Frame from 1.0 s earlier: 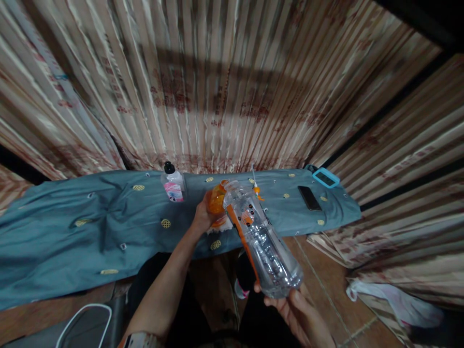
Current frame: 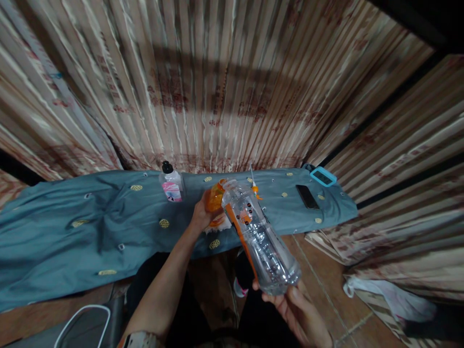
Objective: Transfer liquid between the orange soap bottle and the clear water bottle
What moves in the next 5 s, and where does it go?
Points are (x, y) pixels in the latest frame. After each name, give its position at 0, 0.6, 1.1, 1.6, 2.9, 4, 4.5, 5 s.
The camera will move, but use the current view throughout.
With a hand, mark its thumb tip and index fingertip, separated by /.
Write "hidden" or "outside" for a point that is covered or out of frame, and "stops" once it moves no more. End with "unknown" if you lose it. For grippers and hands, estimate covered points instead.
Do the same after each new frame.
right hand: (289, 288)/(273, 256) (288, 287)/(274, 261) (288, 286)/(275, 271) (290, 285)/(277, 267) stops

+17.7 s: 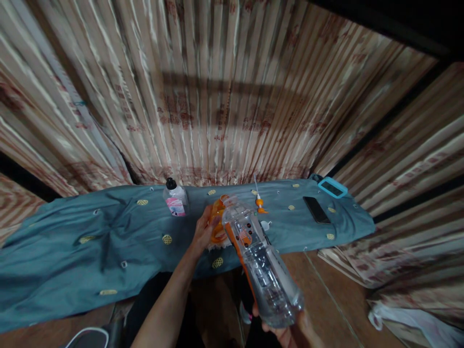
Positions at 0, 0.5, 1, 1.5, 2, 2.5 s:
left hand: (219, 215)/(220, 209) (220, 216)/(219, 208) (220, 217)/(218, 207) (221, 218)/(219, 209) (219, 216)/(205, 198) (210, 213)/(203, 199)

